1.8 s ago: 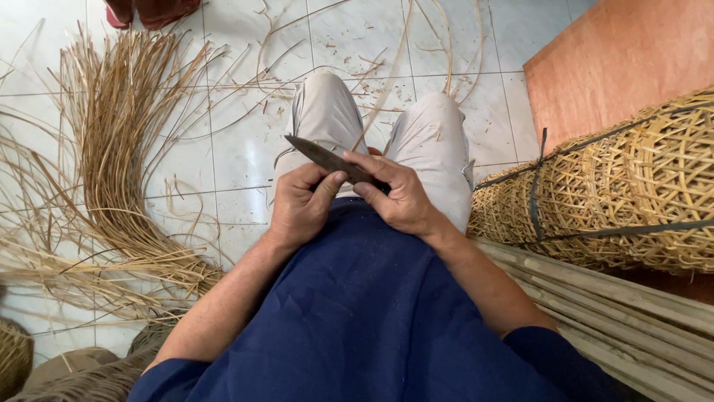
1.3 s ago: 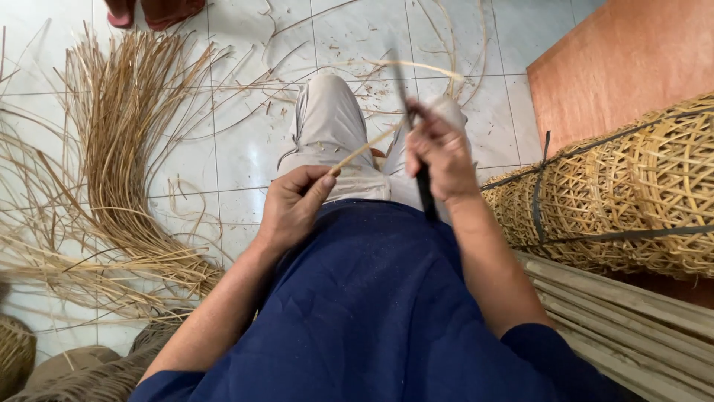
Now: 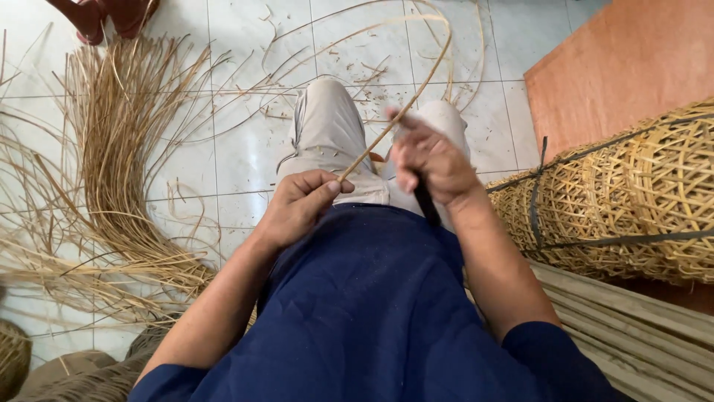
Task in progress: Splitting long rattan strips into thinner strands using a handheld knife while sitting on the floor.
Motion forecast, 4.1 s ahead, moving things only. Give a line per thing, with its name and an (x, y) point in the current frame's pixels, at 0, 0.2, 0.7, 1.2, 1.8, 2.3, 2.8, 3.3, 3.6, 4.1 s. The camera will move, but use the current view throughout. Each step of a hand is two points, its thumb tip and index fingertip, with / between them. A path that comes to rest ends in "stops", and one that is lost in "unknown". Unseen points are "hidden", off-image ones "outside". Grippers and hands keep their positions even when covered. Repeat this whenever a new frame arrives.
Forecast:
black-handled knife: (411, 151) (413, 166) (439, 142) (406, 176) (396, 153) (362, 172) (356, 165) (357, 178) (456, 135) (436, 138)
left hand: (335, 183)/(346, 191) (333, 185)/(342, 194) (336, 186)/(345, 193) (341, 185)/(347, 197) (346, 197)/(354, 206) (369, 176)/(372, 177) (353, 175)/(357, 181) (352, 182)/(366, 178) (326, 186)/(340, 170) (325, 192)/(333, 192)
right hand: (399, 152)/(390, 110) (401, 154)/(388, 137) (434, 121)/(434, 85) (391, 159)/(377, 132) (399, 159)/(390, 123) (370, 185)/(358, 148) (364, 183)/(357, 151) (363, 191)/(360, 166) (456, 103)/(455, 83) (433, 117)/(421, 90)

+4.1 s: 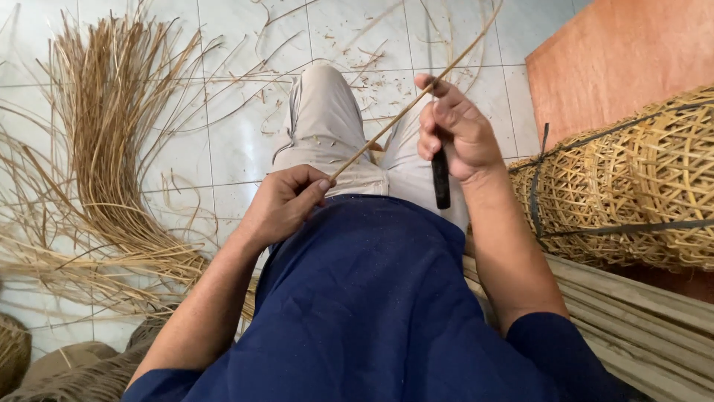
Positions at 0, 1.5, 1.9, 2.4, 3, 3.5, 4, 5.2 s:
black-handled knife: (437, 128) (401, 151) (357, 164) (355, 163) (349, 161) (359, 156) (367, 161) (359, 173)
long thin rattan strip: (419, 96) (396, 96) (401, 100) (401, 105) (383, 99) (412, 116) (394, 93) (399, 108)
left hand: (323, 185)/(332, 184) (348, 170)/(358, 171) (358, 176)/(360, 176) (346, 167)/(345, 179) (349, 166)/(348, 174) (341, 174)/(353, 165) (335, 173)/(349, 159) (338, 180)/(339, 186)
right hand: (435, 106)/(422, 77) (395, 145)/(385, 101) (367, 178)/(358, 132) (359, 177)/(367, 151) (358, 177)/(366, 158) (371, 172)/(362, 142) (376, 173)/(360, 132) (372, 185)/(353, 152)

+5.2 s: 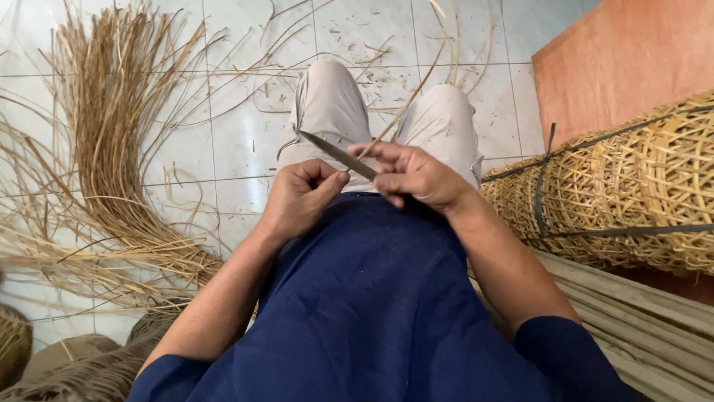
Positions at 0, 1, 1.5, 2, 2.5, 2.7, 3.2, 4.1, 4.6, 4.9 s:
black-handled knife: (364, 170) (409, 161) (409, 141) (425, 155) (417, 157) (442, 144) (396, 155) (377, 167) (383, 176) (395, 166)
long thin rattan strip: (407, 104) (408, 96) (405, 95) (416, 145) (393, 150) (373, 126) (396, 155) (372, 174) (366, 176) (345, 189)
left hand: (343, 176)/(343, 182) (346, 179)/(348, 188) (333, 153)/(343, 115) (364, 124)/(364, 120) (336, 183)/(341, 188) (330, 175)/(335, 180) (346, 198)/(350, 200) (380, 183)/(373, 190) (374, 184)/(356, 205) (334, 213)/(320, 233)
right hand: (377, 182)/(359, 147) (396, 151)/(382, 117) (416, 148)/(403, 123) (432, 163)/(407, 144) (416, 176)/(407, 125) (441, 172)/(430, 113) (403, 170)/(394, 134) (382, 173)/(365, 152) (381, 162)/(370, 139) (397, 153)/(389, 119)

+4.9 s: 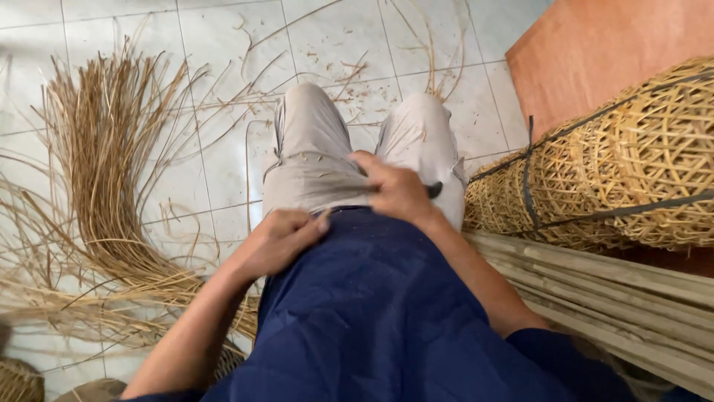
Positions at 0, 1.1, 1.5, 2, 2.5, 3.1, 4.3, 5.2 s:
black-handled knife: (379, 181) (394, 160) (404, 140) (366, 183) (474, 106) (405, 157) (439, 148) (457, 134)
long thin rattan strip: (331, 210) (367, 179) (353, 164) (378, 152) (338, 193) (369, 174) (378, 159) (374, 177)
left hand: (322, 235)/(312, 255) (350, 197)/(351, 182) (314, 200)/(317, 200) (339, 196)/(344, 195) (293, 235)/(298, 236) (317, 229)/(324, 227) (314, 231)/(317, 233) (288, 261)/(294, 263)
right hand: (380, 168)/(368, 137) (374, 177)/(376, 169) (402, 150)/(398, 136) (370, 198)/(354, 159) (466, 124)/(472, 82) (411, 173)/(401, 131) (431, 145)/(420, 101) (447, 139)/(440, 101)

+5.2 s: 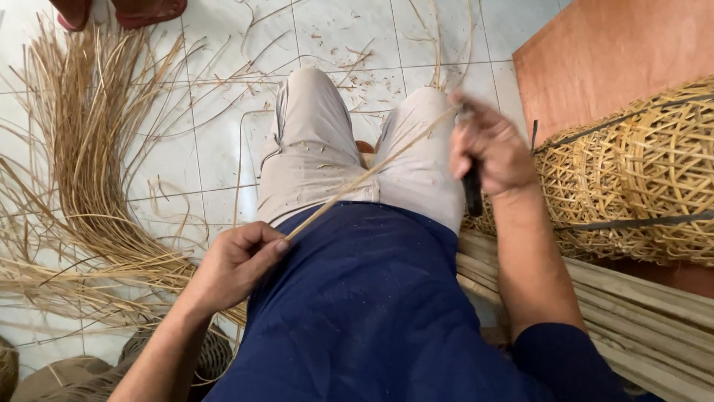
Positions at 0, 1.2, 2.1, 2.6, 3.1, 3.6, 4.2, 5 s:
black-handled knife: (467, 128) (373, 172) (392, 164) (556, 92) (392, 153) (573, 95) (413, 142) (390, 172)
long thin rattan strip: (379, 166) (420, 129) (389, 150) (352, 120) (395, 134) (355, 132) (399, 137) (378, 140)
left hand: (284, 248)/(289, 251) (334, 199)/(336, 199) (306, 220)/(310, 220) (252, 236)/(254, 240) (295, 244)/(299, 241) (258, 235)/(262, 241) (282, 243)/(285, 243) (313, 191)/(317, 190)
right hand: (457, 133)/(453, 92) (380, 186)/(365, 152) (399, 175)/(387, 142) (546, 96)/(549, 62) (396, 165)/(388, 141) (575, 101)/(564, 79) (413, 149)/(406, 116) (394, 184)/(378, 143)

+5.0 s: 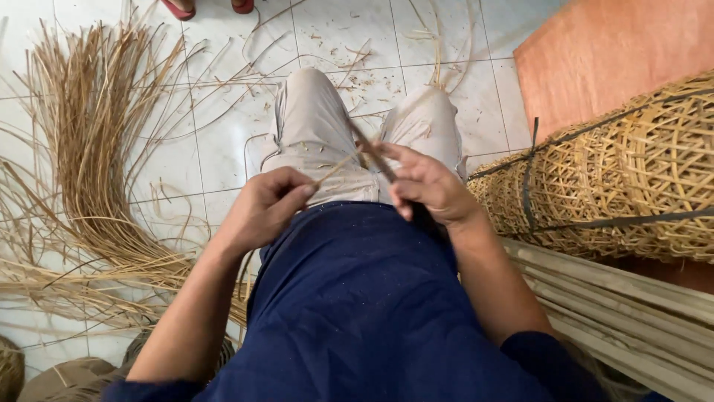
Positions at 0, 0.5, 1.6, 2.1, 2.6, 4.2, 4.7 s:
black-handled knife: (387, 171) (456, 110) (476, 88) (398, 144) (589, 89) (453, 131) (508, 126)
long thin rattan strip: (374, 140) (443, 107) (402, 120) (404, 122) (319, 160) (437, 131) (367, 127)
left hand: (310, 192)/(315, 191) (262, 164)/(264, 161) (276, 233)/(277, 245) (295, 231)/(295, 241) (144, 251)/(149, 259) (273, 196)/(277, 177) unknown
right hand: (391, 183)/(374, 142) (458, 118)/(443, 93) (473, 93)/(471, 63) (407, 153)/(390, 120) (603, 54)/(624, 30) (459, 135)/(445, 120) (517, 120)/(503, 107)

